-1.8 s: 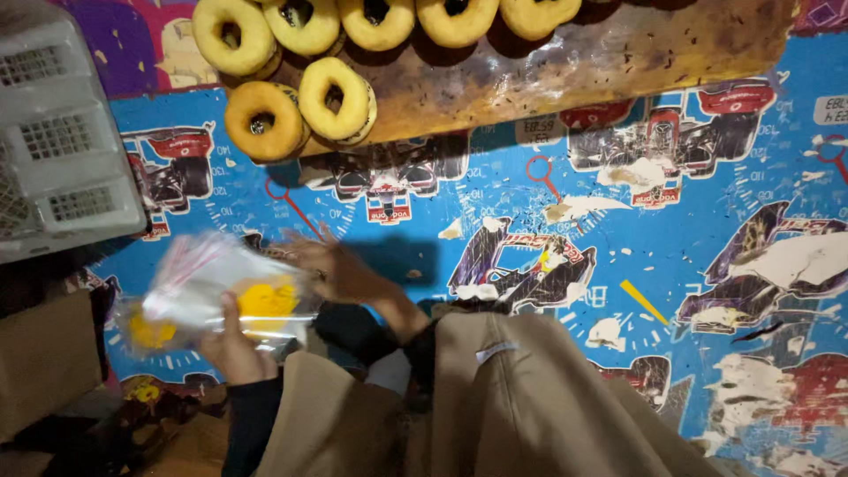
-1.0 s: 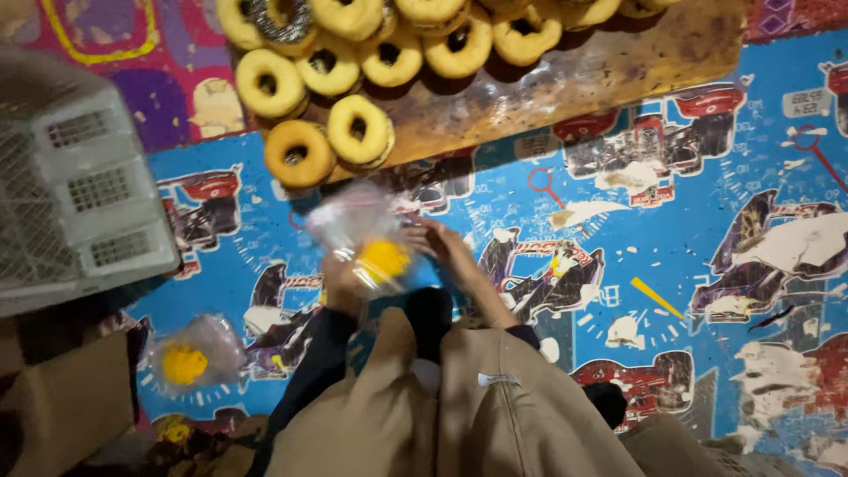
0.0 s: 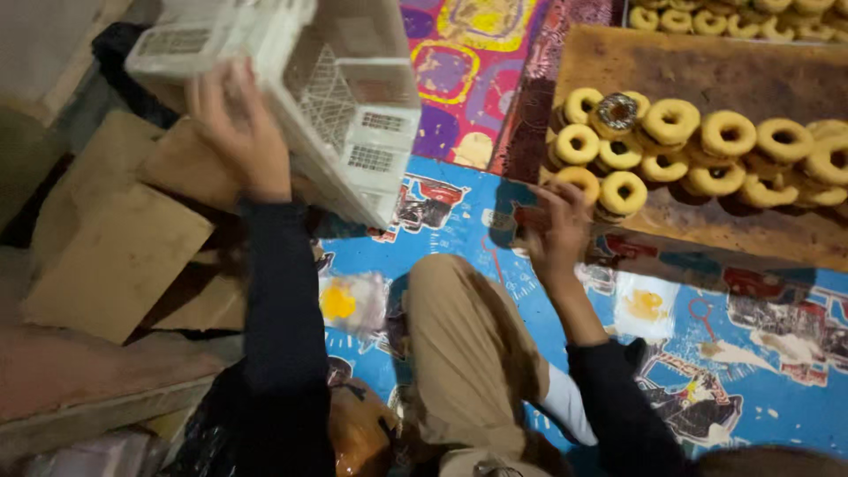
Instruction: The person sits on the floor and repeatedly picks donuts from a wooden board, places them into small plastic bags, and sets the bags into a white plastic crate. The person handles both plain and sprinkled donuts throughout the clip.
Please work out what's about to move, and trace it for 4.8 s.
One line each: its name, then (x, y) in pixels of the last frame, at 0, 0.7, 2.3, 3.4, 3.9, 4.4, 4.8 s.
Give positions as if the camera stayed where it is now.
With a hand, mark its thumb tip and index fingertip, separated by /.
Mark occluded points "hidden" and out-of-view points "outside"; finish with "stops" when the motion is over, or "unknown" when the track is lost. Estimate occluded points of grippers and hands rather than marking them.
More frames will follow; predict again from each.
white plastic crate with HS label: (338, 106) (288, 34) outside hidden outside outside outside
stack of white plastic crates: (272, 93) (271, 56) outside (376, 128) stops
left hand: (243, 74)/(242, 78) (279, 17)/outside outside (263, 256)/(285, 232) unknown
right hand: (532, 219)/(538, 193) (279, 30)/outside (370, 125)/(337, 90) unknown

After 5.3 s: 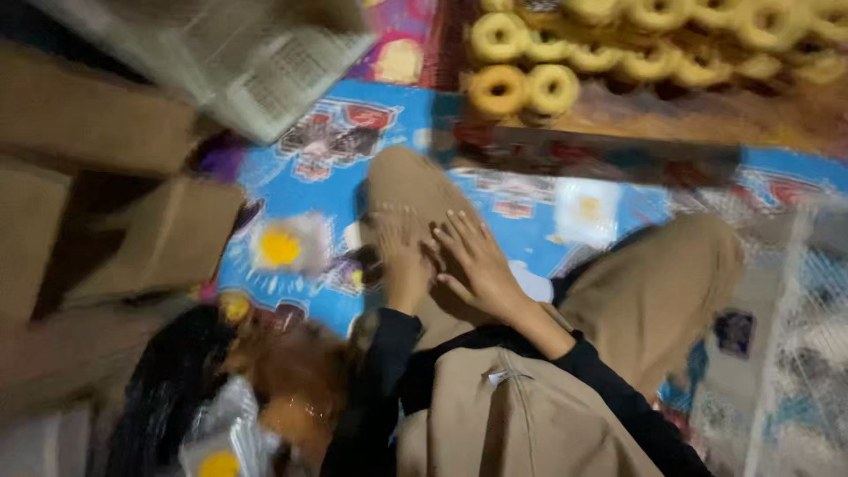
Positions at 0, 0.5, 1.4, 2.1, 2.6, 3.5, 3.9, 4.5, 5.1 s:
crinkled pack of plastic bags: (289, 246) (284, 220) (378, 211) (449, 195) (450, 187) (454, 191) (472, 192) (472, 189) (654, 255)
small clear bag with yellow print: hidden hidden hidden hidden hidden hidden hidden (536, 195) outside
left hand: (422, 243)/(401, 211) (275, 233)/(275, 235) (370, 235)/(354, 212) (450, 222)/(448, 188) (449, 220)/(452, 190) (461, 232)/(467, 220) (470, 220)/(467, 204) (458, 209)/(446, 178) (642, 263)/(652, 234)
right hand: (451, 276)/(448, 233) (478, 279)/(464, 259) (456, 211)/(453, 189) (512, 242)/(498, 231) (505, 250)/(508, 239) (506, 252)/(501, 240) (514, 220)/(524, 215) (572, 220)/(570, 212) outside

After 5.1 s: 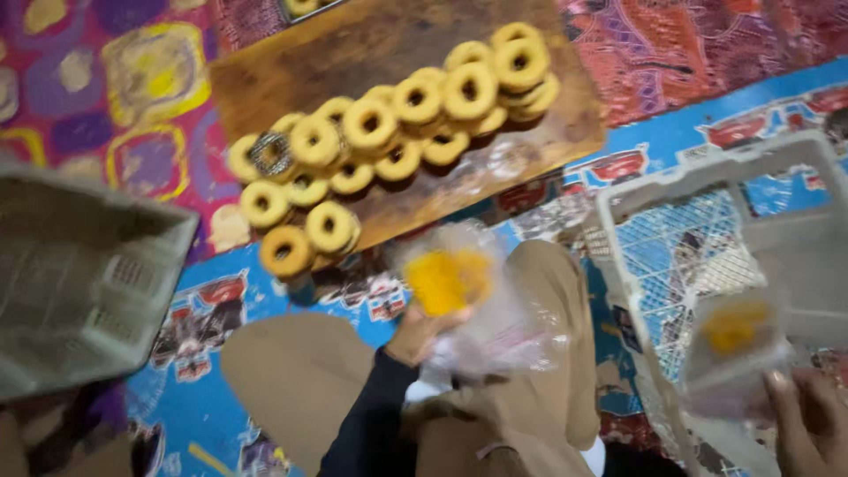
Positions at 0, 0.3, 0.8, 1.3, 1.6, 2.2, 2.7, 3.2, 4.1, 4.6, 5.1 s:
crinkled pack of plastic bags: (470, 298) (690, 107) (631, 138) (623, 157) stops
small clear bag with yellow print: (735, 351) (768, 405) (737, 379) (536, 405) (444, 400) (443, 325) (443, 311) (424, 297) (250, 322) (320, 330) (381, 405)
pale donut with chocolate sprinkles: (330, 227) (330, 227) (330, 227) (330, 227) (330, 227) (330, 227) (330, 227) (330, 227) (321, 249) (333, 334) (384, 404)
left hand: (462, 313)/(460, 279) (673, 131)/(655, 110) (660, 146)/(650, 106) (538, 418)/(552, 386) (441, 363)/(451, 362) (433, 294)/(441, 301) (439, 273)/(442, 274) (451, 370)/(452, 345) (222, 321)/(247, 292) (289, 328)/(298, 273) (379, 356)/(399, 345)
right hand: (771, 386)/(770, 389) (802, 442)/(800, 458) (765, 427)/(761, 424) (550, 404)/(553, 379) (446, 378)/(443, 355) (447, 314)/(442, 306) (460, 302)/(453, 296) (431, 322)/(430, 290) (346, 266)/(303, 248) (359, 357)/(375, 306) (374, 369)/(369, 355)

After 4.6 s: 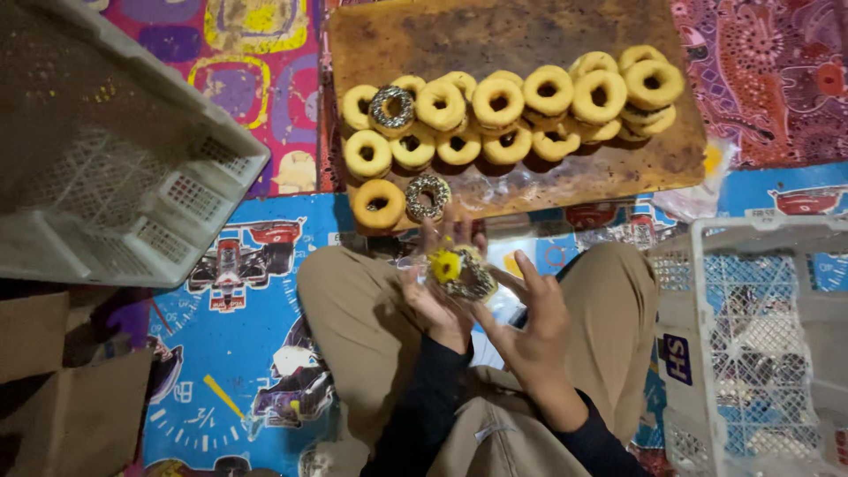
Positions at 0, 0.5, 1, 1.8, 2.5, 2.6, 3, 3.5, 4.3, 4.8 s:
small clear bag with yellow print: (447, 269) (501, 350) (505, 334) (442, 324) (418, 290) (446, 263) stops
small clear bag with yellow print: hidden hidden hidden hidden hidden (510, 283) (506, 284) (519, 302) (528, 305) (495, 259)
pale donut with chocolate sprinkles: (462, 274) (500, 350) (476, 342) (442, 331) (418, 290) (446, 263) stops
left hand: (411, 262)/(423, 214) (488, 309)/(503, 304) (489, 324)/(490, 321) (411, 279)/(417, 286) (411, 294)/(401, 299) (436, 275)/(424, 275) (497, 261)/(483, 250) (515, 275)/(512, 267) (537, 285)/(540, 284) (534, 304)/(545, 281)
right hand: (472, 305)/(516, 255) (502, 314)/(501, 300) (537, 318)/(534, 294) (445, 294)/(442, 279) (480, 281)/(482, 274) (509, 267)/(511, 253) (518, 275)/(514, 275) (542, 311)/(531, 299) (541, 317)/(527, 296) (515, 307)/(507, 290)

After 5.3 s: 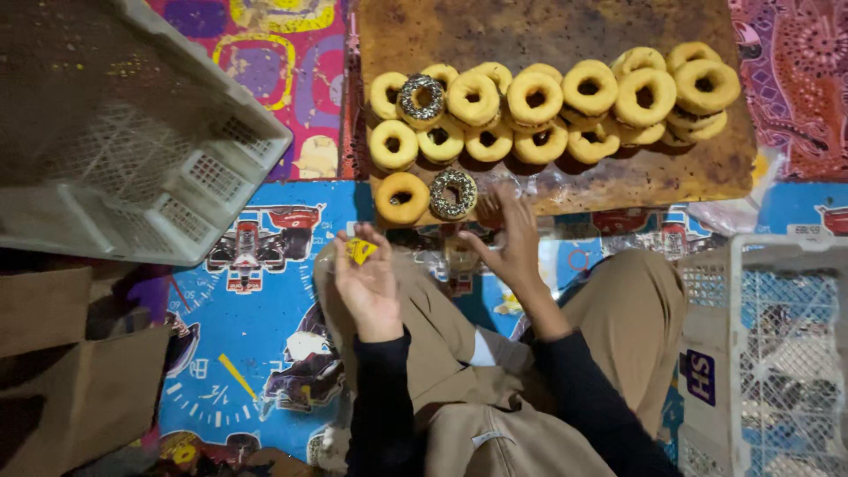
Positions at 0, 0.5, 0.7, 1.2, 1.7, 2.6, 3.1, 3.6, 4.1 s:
small clear bag with yellow print: (362, 252) (379, 248) (422, 254) (505, 358) (494, 346) (441, 304) (421, 291) (470, 252) (459, 255)
pale donut with chocolate sprinkles: (452, 195) (461, 286) (430, 257) (499, 353) (481, 338) (439, 310) (420, 292) (469, 252) (459, 255)
left hand: (341, 239)/(351, 231) (357, 238)/(372, 214) (393, 244)/(409, 211) (486, 310)/(499, 304) (474, 309)/(476, 303) (410, 264)/(411, 261) (400, 303)/(395, 304) (470, 262)/(461, 244) (513, 290)/(517, 286)
right hand: (461, 248)/(482, 200) (466, 304)/(526, 241) (438, 297)/(469, 240) (488, 309)/(486, 287) (543, 290)/(540, 273) (455, 259)/(453, 261) (464, 309)/(466, 301) (515, 268)/(519, 264) (516, 321)/(506, 304)

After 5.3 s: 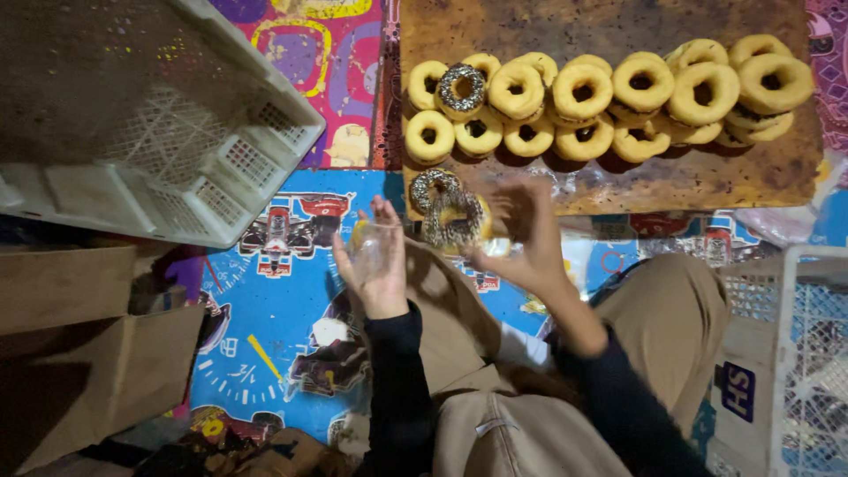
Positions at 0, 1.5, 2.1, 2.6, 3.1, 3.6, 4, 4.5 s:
small clear bag with yellow print: (370, 246) (507, 340) (490, 320) (439, 279) (485, 252) (586, 308) (828, 307) hidden
pale donut with chocolate sprinkles: hidden hidden hidden hidden hidden (614, 279) outside hidden
pale donut with chocolate sprinkles: (501, 252) (501, 252) (501, 252) (501, 252) (554, 273) (605, 292) (833, 305) hidden
golden-brown donut with chocolate sprinkles: (454, 220) (501, 339) (486, 328) (437, 279) (484, 250) (580, 312) (809, 309) hidden
left hand: (335, 231)/(357, 210) (500, 320)/(516, 310) (466, 283)/(471, 267) (423, 286)/(409, 279) (476, 253)/(453, 236) (567, 292)/(569, 275) (610, 297)/(623, 293) (527, 296)/(521, 278)
right hand: (462, 250)/(498, 188) (628, 266)/(627, 244) (498, 305)/(510, 248) (464, 281)/(462, 293) (487, 257)/(517, 249) (573, 318)/(614, 281) (818, 312)/outside (747, 294)/(748, 288)

